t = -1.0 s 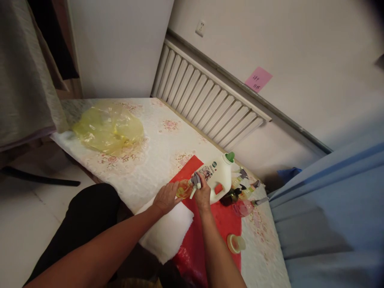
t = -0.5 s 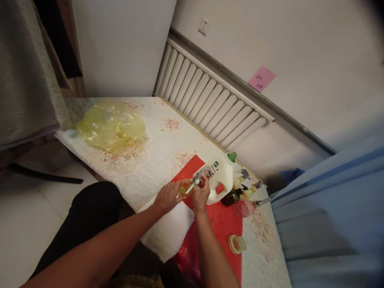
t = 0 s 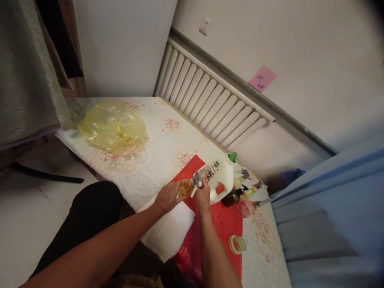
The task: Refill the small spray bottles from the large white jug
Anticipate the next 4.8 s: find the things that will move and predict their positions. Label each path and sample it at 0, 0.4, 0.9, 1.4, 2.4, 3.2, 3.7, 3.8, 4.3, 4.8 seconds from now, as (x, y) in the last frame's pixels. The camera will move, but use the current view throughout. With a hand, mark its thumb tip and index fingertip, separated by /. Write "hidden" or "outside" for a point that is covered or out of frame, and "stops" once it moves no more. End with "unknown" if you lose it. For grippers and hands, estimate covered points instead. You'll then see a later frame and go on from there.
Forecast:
left hand: (183, 195)/(181, 182) (183, 195)/(181, 183) (183, 195)/(180, 185) (183, 195)/(182, 183) (182, 195)/(182, 183) (182, 197)/(182, 183) (182, 197)/(182, 182) (182, 196)/(182, 182) (182, 196)/(182, 183) (186, 193)/(189, 179)
right hand: (193, 182)/(193, 177) (194, 184)/(193, 178) (190, 181)/(194, 180) (192, 182)/(194, 177) (194, 184)/(202, 168) (199, 181)/(197, 180) stops

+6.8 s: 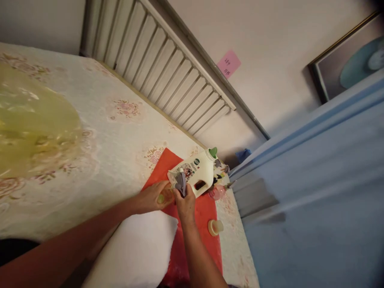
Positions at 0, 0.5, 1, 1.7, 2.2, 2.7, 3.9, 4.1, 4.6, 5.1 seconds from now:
clear yellow spray bottle: (166, 196) (165, 194) (167, 195) (165, 195) (165, 194) (164, 194) (166, 197) (167, 200) (182, 203) (220, 211)
grey and white trigger spray head: (181, 182) (180, 182) (180, 182) (180, 181) (179, 180) (178, 180) (179, 184) (179, 186) (191, 192) (231, 201)
right hand: (175, 189)/(178, 190) (175, 189)/(177, 186) (176, 189)/(177, 188) (175, 189)/(176, 186) (172, 191)/(173, 186) (170, 190)/(172, 187) (171, 191)/(171, 188) (172, 194)/(173, 189) (184, 201)/(185, 193) (225, 207)/(223, 202)

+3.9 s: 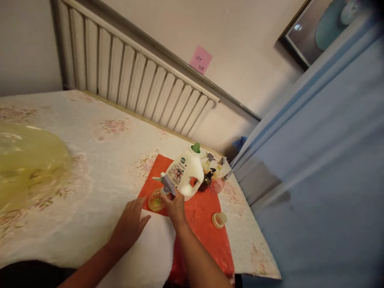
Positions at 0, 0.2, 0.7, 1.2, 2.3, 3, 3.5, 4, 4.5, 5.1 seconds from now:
clear yellow spray bottle: (157, 201) (157, 202) (166, 202) (211, 202) (217, 197) stops
grey and white trigger spray head: (168, 186) (167, 187) (178, 190) (222, 191) (225, 186) stops
large white jug with green spout: (186, 171) (186, 171) (186, 171) (186, 171) (186, 171) (186, 175) (192, 162) (182, 172) (169, 184) (169, 184)
left hand: (146, 213)/(147, 199) (144, 219)/(147, 209) (144, 218)/(147, 212) (145, 218)/(147, 212) (144, 218)/(146, 214) (143, 219)/(147, 216) (143, 220)/(146, 217) (143, 220)/(147, 216) (143, 220)/(146, 215) (174, 230)/(175, 211)
right hand: (161, 194)/(162, 191) (163, 197)/(163, 192) (173, 200)/(173, 193) (218, 198)/(217, 193) (225, 192)/(225, 191) (194, 176)/(195, 175) (200, 169)/(201, 164) unknown

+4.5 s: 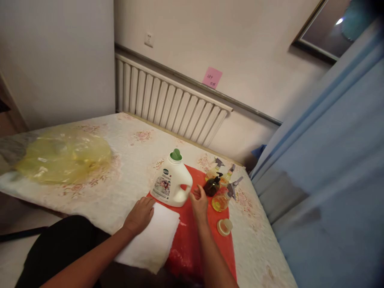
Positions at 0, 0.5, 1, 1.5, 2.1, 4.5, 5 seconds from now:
clear yellow spray bottle: (220, 201) (220, 201) (220, 201) (220, 201) (220, 201) (205, 208) (185, 241)
grey and white trigger spray head: (231, 190) (231, 190) (231, 190) (231, 190) (231, 190) (219, 191) (194, 217)
left hand: (152, 207)/(156, 205) (174, 220)/(177, 204) (170, 220)/(177, 202) (171, 220)/(177, 203) (170, 220)/(176, 203) (174, 217)/(176, 216) (198, 228)/(203, 218)
right hand: (191, 193)/(195, 185) (204, 225)/(210, 212) (198, 236)/(207, 213) (197, 238)/(205, 215) (197, 239)/(205, 215) (206, 206)/(211, 200) (186, 244)/(186, 228)

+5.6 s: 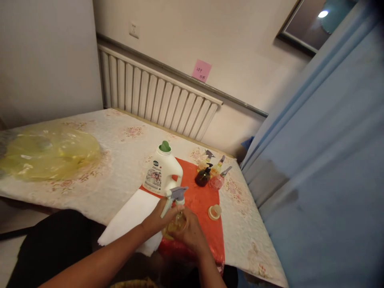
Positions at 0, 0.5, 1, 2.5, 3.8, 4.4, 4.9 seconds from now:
clear yellow spray bottle: (174, 226) (173, 223) (170, 221) (189, 174) (178, 147) (179, 145) (176, 143)
grey and white trigger spray head: (177, 194) (179, 186) (173, 179) (127, 164) stops
left hand: (183, 205)/(183, 198) (184, 198)/(182, 203) (180, 188)/(177, 198) (134, 172)/(142, 172) stops
right hand: (173, 229)/(174, 217) (171, 229)/(171, 214) (170, 229)/(169, 209) (185, 178)/(194, 165) (187, 153)/(180, 137) (190, 150)/(180, 136) (188, 146)/(177, 133)

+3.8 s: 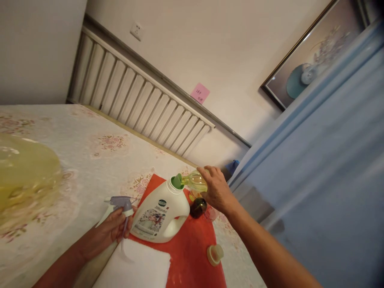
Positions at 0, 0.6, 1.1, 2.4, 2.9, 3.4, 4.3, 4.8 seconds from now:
clear yellow spray bottle: (197, 182) (198, 179) (197, 178) (194, 176) (202, 217) (190, 277) outside outside
grey and white trigger spray head: (121, 204) (121, 203) (121, 203) (121, 204) (114, 217) (158, 213) (191, 251) (188, 248)
left hand: (128, 214)/(134, 212) (129, 214)/(136, 210) (128, 214)/(135, 210) (128, 215)/(136, 210) (128, 225)/(131, 217) (176, 229)/(174, 215) (201, 271)/(198, 246) (201, 270)/(196, 246)
right hand: (205, 189)/(197, 169) (209, 186)/(198, 167) (209, 182)/(196, 165) (205, 181)/(191, 166) (201, 229)/(203, 202) (190, 287)/(191, 256) outside/(192, 260) outside/(192, 260)

